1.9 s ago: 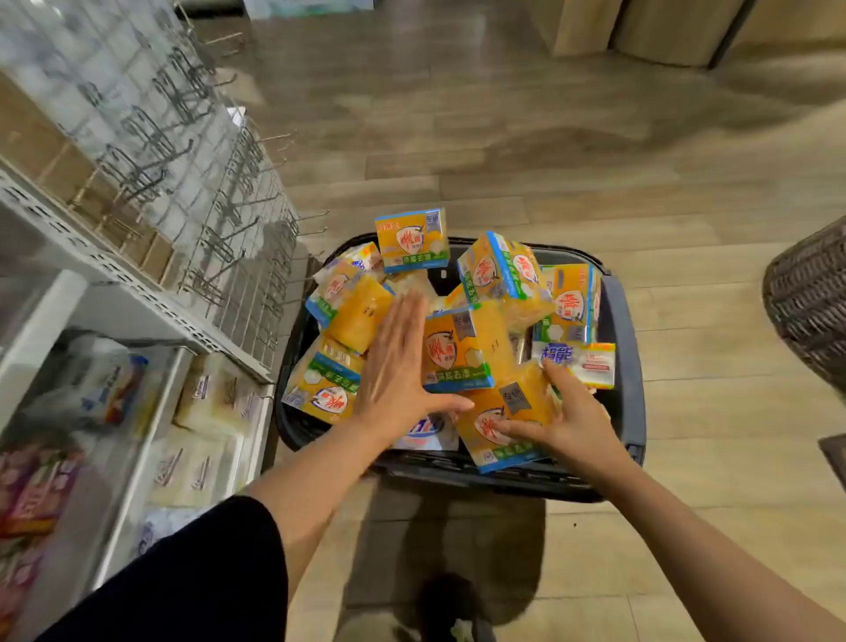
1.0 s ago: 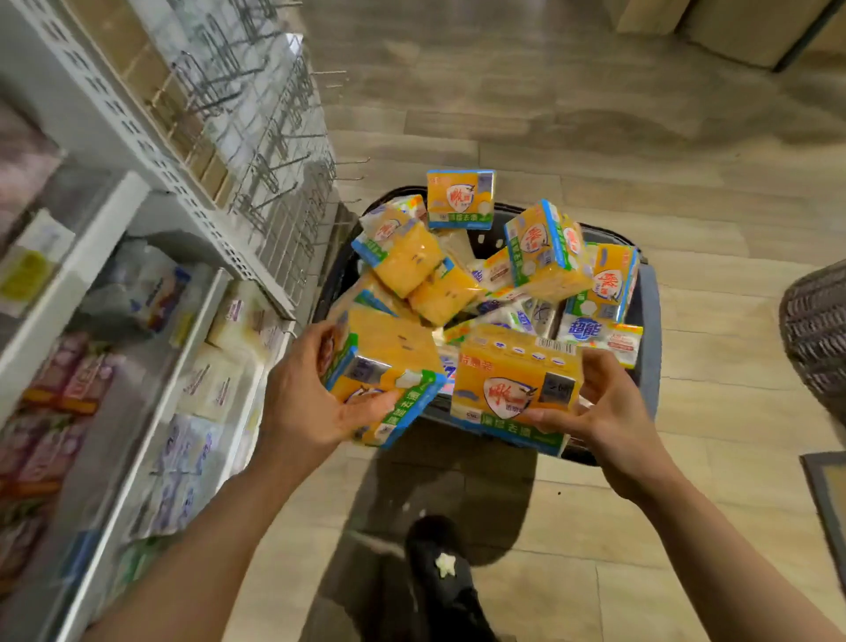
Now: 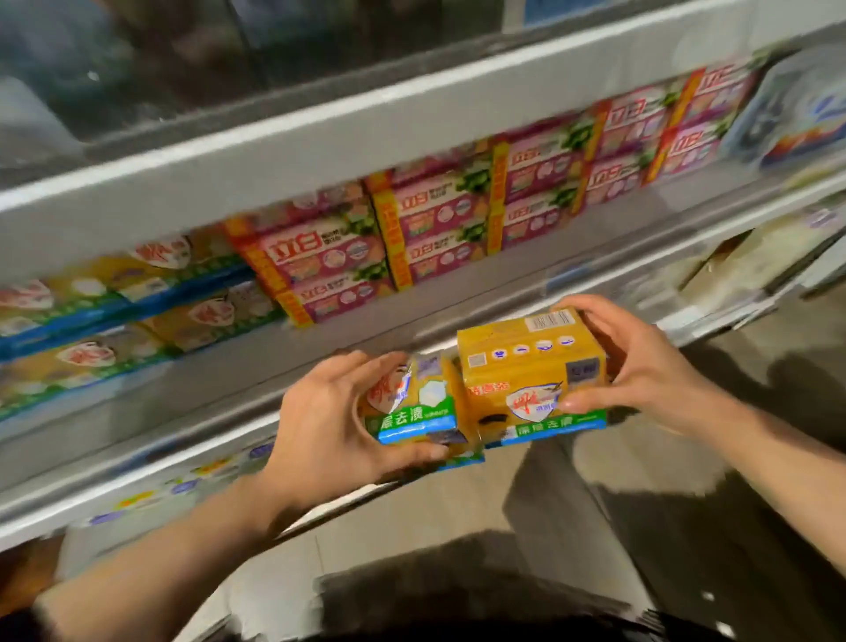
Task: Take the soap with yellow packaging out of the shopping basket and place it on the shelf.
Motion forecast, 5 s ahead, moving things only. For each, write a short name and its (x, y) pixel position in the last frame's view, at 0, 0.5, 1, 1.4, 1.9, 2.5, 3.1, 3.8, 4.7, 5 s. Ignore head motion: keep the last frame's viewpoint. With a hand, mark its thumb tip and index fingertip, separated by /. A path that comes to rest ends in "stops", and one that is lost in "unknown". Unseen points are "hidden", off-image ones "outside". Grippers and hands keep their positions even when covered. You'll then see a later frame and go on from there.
yellow soap double pack: (533, 377) (507, 348) (168, 400) (94, 377) (110, 389) (76, 408) (193, 353) (195, 365) (194, 387) (194, 387)
yellow soap double pack: (420, 410) (351, 417) outside outside outside outside outside outside (116, 312) (130, 308)
left hand: (450, 443)/(407, 362) (395, 424)/(328, 315) outside outside outside outside outside outside (121, 366)/(68, 300) (152, 352)/(103, 297)
right hand: (556, 412)/(549, 319) (545, 397)/(521, 261) (149, 436)/(232, 317) (57, 351)/(181, 326) (107, 320)/(143, 347) (114, 462)/(79, 315) (249, 353)/(215, 316) (262, 365)/(285, 381) (236, 356)/(269, 338) (251, 358)/(274, 360)

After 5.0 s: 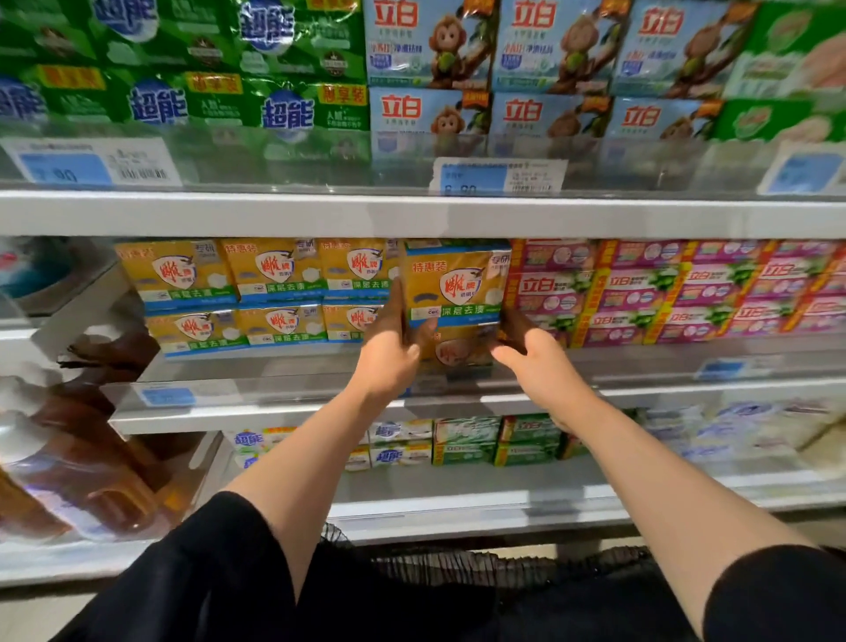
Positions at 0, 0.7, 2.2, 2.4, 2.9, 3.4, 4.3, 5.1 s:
white and blue soap bar: hidden hidden outside outside hidden outside (300, 569) (305, 532)
white soap pack with blue logo and colored spots: hidden hidden hidden hidden hidden outside (427, 495) (395, 497)
left hand: (436, 319)/(412, 282) (673, 413)/(640, 354) outside outside unknown
right hand: (493, 344)/(503, 352) (747, 385)/(759, 329) unknown

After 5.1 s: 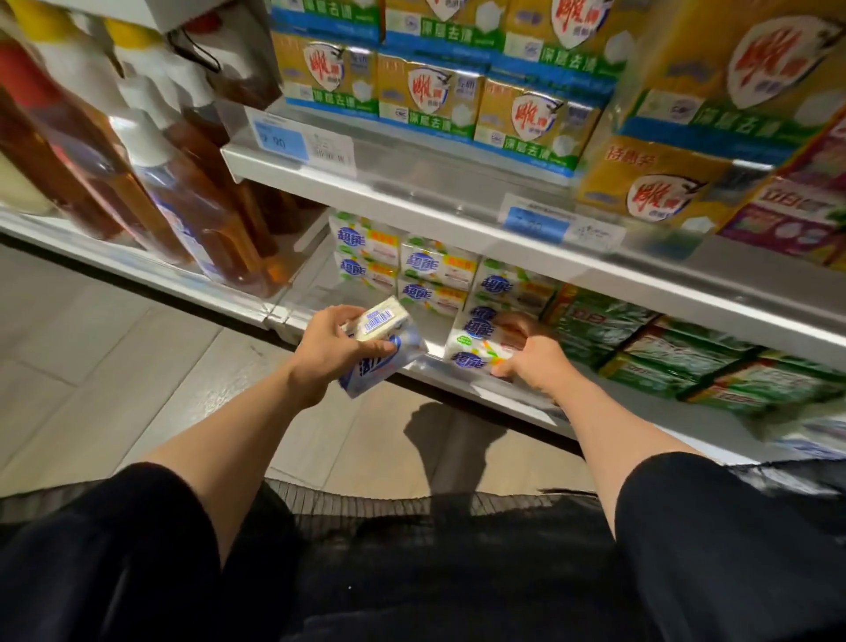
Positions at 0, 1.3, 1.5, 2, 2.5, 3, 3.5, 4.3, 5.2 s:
white and blue soap bar: (383, 345) outside outside outside outside hidden hidden hidden hidden
left hand: (393, 347)/(380, 327) (748, 495)/(734, 435) (716, 510)/(722, 441) (707, 505)/(721, 433) (716, 509)/(732, 441) unknown
right hand: (496, 372)/(503, 341) outside outside outside outside unknown

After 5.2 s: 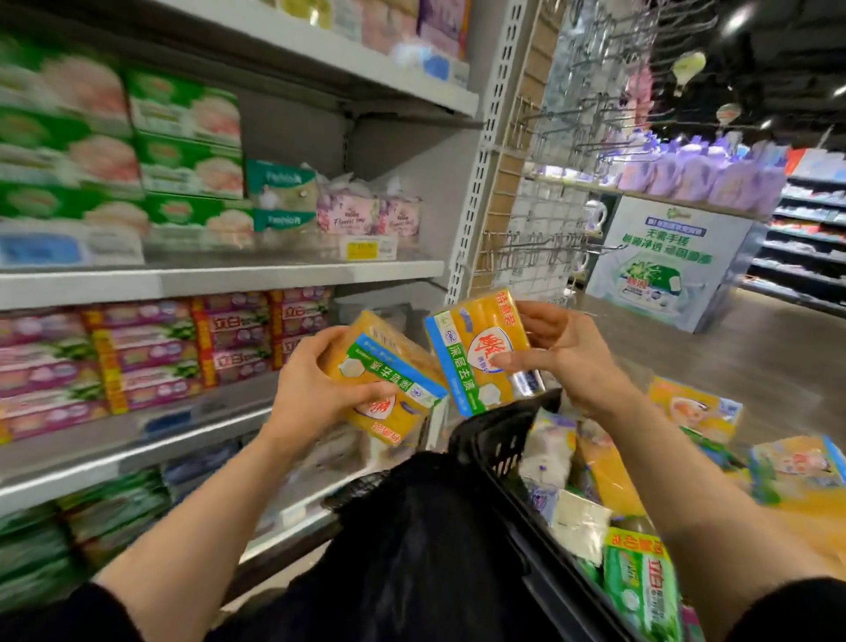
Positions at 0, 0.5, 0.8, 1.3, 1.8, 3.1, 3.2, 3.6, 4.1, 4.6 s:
yellow soap double pack: (383, 379) outside hidden hidden hidden hidden hidden hidden hidden outside
yellow soap double pack: (484, 353) outside outside outside outside outside outside outside hidden hidden
left hand: (395, 392)/(354, 333) outside unknown
right hand: (490, 368)/(501, 317) outside outside outside outside outside outside outside outside outside

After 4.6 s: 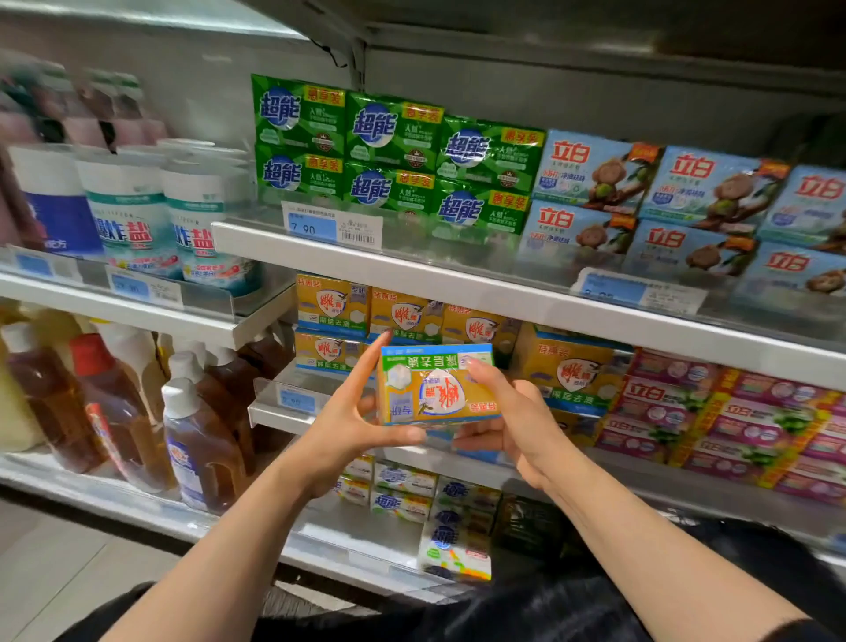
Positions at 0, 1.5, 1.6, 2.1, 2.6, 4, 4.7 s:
yellow soap double pack: (438, 384) (472, 358) stops
left hand: (424, 439)/(399, 344) (449, 357)/(438, 329) (448, 358)/(441, 333) (605, 402)/(544, 372) unknown
right hand: (458, 369)/(458, 385) (569, 401)/(598, 437) (568, 401)/(599, 437) (711, 459)/(769, 424) unknown

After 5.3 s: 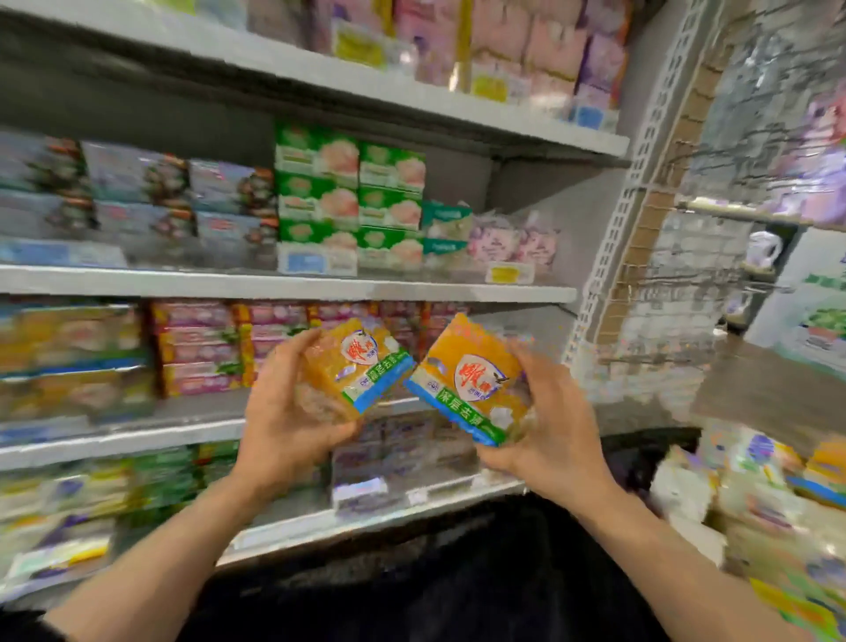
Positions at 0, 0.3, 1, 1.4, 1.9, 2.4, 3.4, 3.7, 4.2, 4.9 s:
yellow soap pack: (357, 365) outside outside outside outside outside outside outside outside outside
yellow soap double pack: (473, 380) (124, 412) outside outside outside outside outside outside outside outside
left hand: (367, 423)/(326, 337) outside outside outside outside outside outside outside outside outside
right hand: (477, 454)/(501, 347) (152, 487)/(146, 357) outside outside outside outside outside outside outside outside

